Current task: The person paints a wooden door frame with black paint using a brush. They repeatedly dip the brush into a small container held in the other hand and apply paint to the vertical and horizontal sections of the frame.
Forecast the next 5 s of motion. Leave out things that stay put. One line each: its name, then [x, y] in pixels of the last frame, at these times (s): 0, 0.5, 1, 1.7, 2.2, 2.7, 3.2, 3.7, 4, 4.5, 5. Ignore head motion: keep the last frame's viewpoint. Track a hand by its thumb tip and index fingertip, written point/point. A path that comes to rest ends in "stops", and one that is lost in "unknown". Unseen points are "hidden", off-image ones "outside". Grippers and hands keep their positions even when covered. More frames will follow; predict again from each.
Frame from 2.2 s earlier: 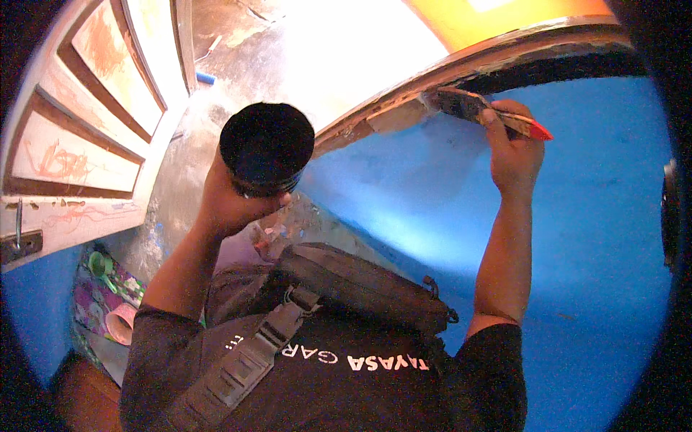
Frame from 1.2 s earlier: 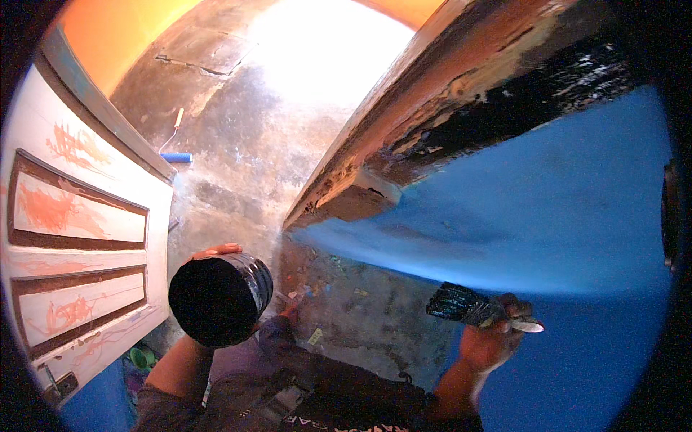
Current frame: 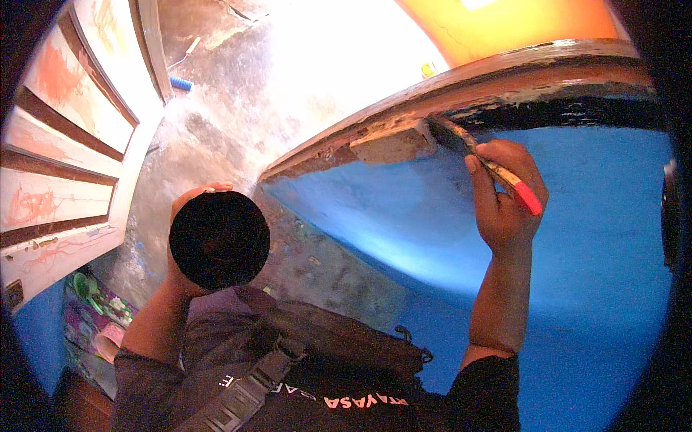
black paint container: [220, 240] [217, 242] [209, 244] [209, 247] [207, 251] stops
red-tipped paintbrush: [483, 163] [489, 168] [482, 164] [466, 165] [481, 171] [468, 178] [454, 177] [463, 170] [466, 177] [461, 151] [472, 145]
left hand: [247, 260]/[212, 191] [245, 266]/[205, 193] [230, 263]/[197, 195] [228, 271]/[193, 196] [233, 273]/[189, 203] unknown
right hand: [470, 158]/[481, 152] [473, 166]/[487, 161] [467, 163]/[480, 159] [455, 163]/[466, 158] [465, 168]/[478, 165] [455, 175]/[468, 173] [450, 175]/[461, 170] [454, 169]/[466, 165] [454, 170]/[464, 167] [453, 150]/[460, 142] [456, 147]/[457, 136]

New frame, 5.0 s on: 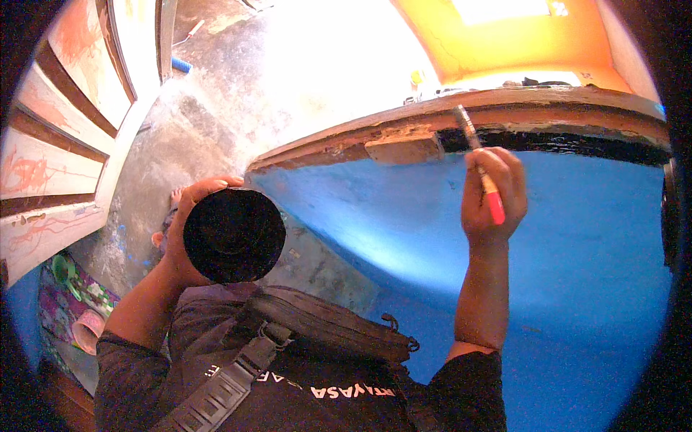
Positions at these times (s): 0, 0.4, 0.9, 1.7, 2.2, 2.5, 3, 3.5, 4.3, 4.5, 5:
black paint container: [234, 235] [231, 213] [222, 98] [238, 61] [239, 63] [246, 63] [242, 71] [242, 64] [240, 63] [240, 65] [246, 66]
red-tipped paintbrush: [479, 160] [520, 190] [464, 207] [445, 167] [446, 184] [446, 180] [452, 183] [461, 176] [462, 180] [458, 183] [462, 178]
left hand: [253, 266]/[222, 185] [246, 247]/[229, 158] [239, 184]/[279, 82] [238, 129]/[282, 48] [233, 128]/[269, 73] [245, 128]/[283, 66] [235, 136]/[267, 88] [226, 130]/[278, 73] [226, 127]/[276, 64] [230, 128]/[275, 64] [232, 132]/[282, 64]
right hand: [466, 160]/[470, 152] [507, 190]/[525, 193] [453, 205]/[470, 220] [435, 165]/[448, 174] [441, 176]/[452, 185] [441, 172]/[454, 180] [451, 171]/[462, 179] [449, 164]/[463, 175] [455, 167]/[466, 175] [454, 171]/[465, 180] [457, 162]/[469, 171]

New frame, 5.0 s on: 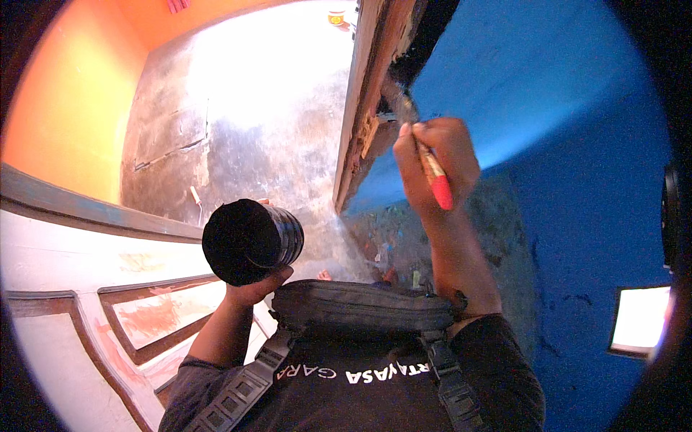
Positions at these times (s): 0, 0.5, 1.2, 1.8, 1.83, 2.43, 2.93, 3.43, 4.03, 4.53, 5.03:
black paint container: [252, 241] [250, 243] [245, 240] [242, 241] [244, 241] [250, 240] [249, 236] [282, 216] [312, 208] [315, 205] [318, 208]
red-tipped paintbrush: [417, 137] [429, 126] [422, 150] [424, 151] [430, 149] [418, 150] [428, 148] [468, 138] [332, 198] [336, 195] [338, 204]
left hand: [291, 269]/[261, 213] [291, 269]/[260, 212] [286, 262]/[259, 211] [282, 266]/[256, 214] [282, 265]/[255, 211] [288, 269]/[263, 214] [290, 264]/[263, 208] [309, 250]/[262, 190] [336, 242]/[282, 164] [342, 240]/[287, 163] [347, 239]/[292, 166]
right hand: [403, 128]/[414, 131] [410, 121]/[424, 128] [412, 145]/[425, 147] [409, 140]/[422, 144] [416, 137]/[427, 143] [408, 134]/[419, 139] [419, 142]/[431, 146] [490, 160]/[515, 130] [324, 221]/[312, 198] [330, 217]/[319, 195] [336, 224]/[325, 203]

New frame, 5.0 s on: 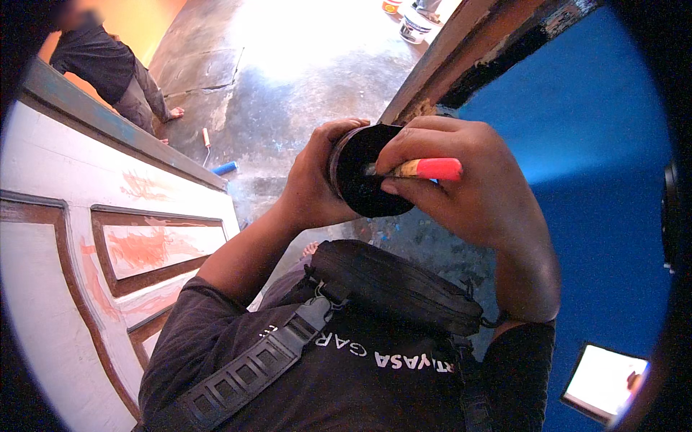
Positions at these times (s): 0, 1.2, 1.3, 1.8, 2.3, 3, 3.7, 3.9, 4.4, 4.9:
black paint container: [370, 171] [364, 168] [362, 171] [352, 178] [371, 193] [394, 227] [409, 184] [420, 176] [430, 162] [439, 164]
red-tipped paintbrush: [409, 168] [459, 143] [461, 147] [404, 159] [432, 171] [474, 196] [492, 187] [492, 188] [492, 164] [492, 162]
left hand: [385, 209]/[359, 123] [371, 213]/[345, 139] [369, 218]/[342, 146] [359, 223]/[330, 158] [383, 230]/[340, 178] [418, 242]/[388, 216] [428, 210]/[395, 166] [432, 206]/[403, 159] [441, 187]/[410, 144] [444, 188]/[418, 142]
right hand: [399, 187]/[398, 164] [476, 130]/[475, 122] [462, 145]/[466, 132] [394, 168]/[399, 152] [419, 185]/[417, 167] [469, 204]/[463, 192] [492, 202]/[504, 184] [492, 199]/[506, 184] [501, 170]/[510, 154] [484, 162]/[492, 149]

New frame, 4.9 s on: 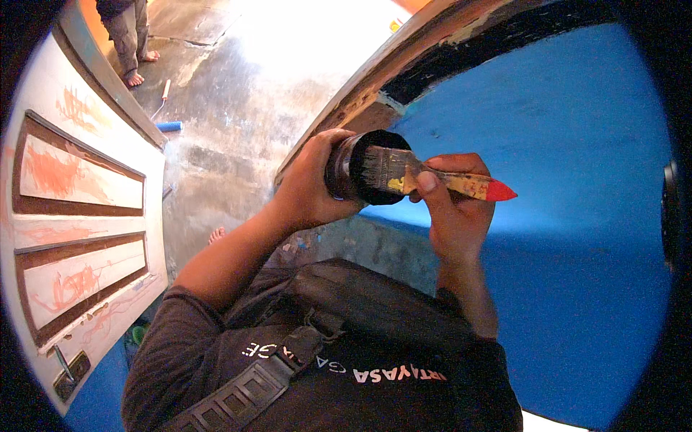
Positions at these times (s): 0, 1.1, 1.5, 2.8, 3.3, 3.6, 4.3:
black paint container: [365, 167] [318, 150] [310, 146] [234, 40] outside outside outside
red-tipped paintbrush: [432, 178] [446, 152] [454, 134] [385, 164] [384, 105] [379, 86] [386, 97]
left hand: [365, 199]/[348, 135] [325, 187]/[296, 124] [317, 186]/[292, 119] [243, 84]/[242, 40] [246, 33]/outside [252, 22]/outside [245, 27]/outside
right hand: [420, 174]/[436, 162] [432, 149]/[459, 148] [430, 122]/[455, 123] [360, 159]/[400, 160] [348, 114]/[390, 113] [356, 97]/[372, 94] [368, 89]/[392, 102]

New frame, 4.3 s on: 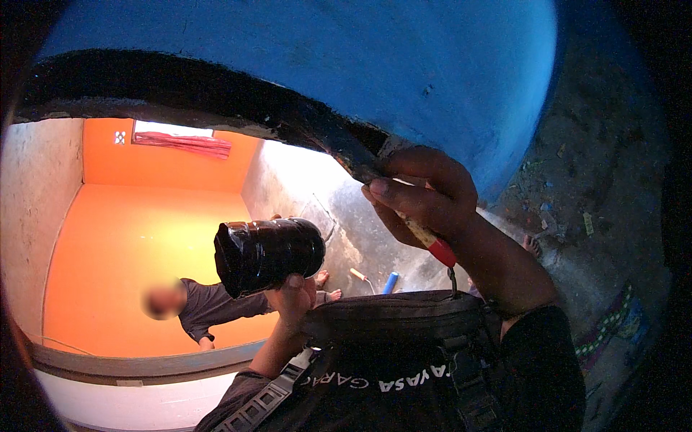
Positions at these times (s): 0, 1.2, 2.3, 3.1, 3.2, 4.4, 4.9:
black paint container: [268, 256] [270, 257] [274, 258] [276, 258] [277, 257] [285, 254] [277, 255]
red-tipped paintbrush: [373, 179] [396, 198] [406, 182] [422, 193] [421, 198] [445, 200] [415, 209]
left hand: [298, 274]/[262, 233] [301, 277]/[272, 234] [300, 279]/[274, 242] [301, 282]/[280, 244] [301, 279]/[281, 243] [307, 274]/[287, 237] [300, 271]/[279, 237]
right hand: [367, 190]/[374, 187] [390, 206]/[392, 199] [391, 185]/[395, 177] [416, 196]/[422, 190] [415, 198]/[420, 192] [432, 204]/[447, 204] [392, 209]/[395, 210]

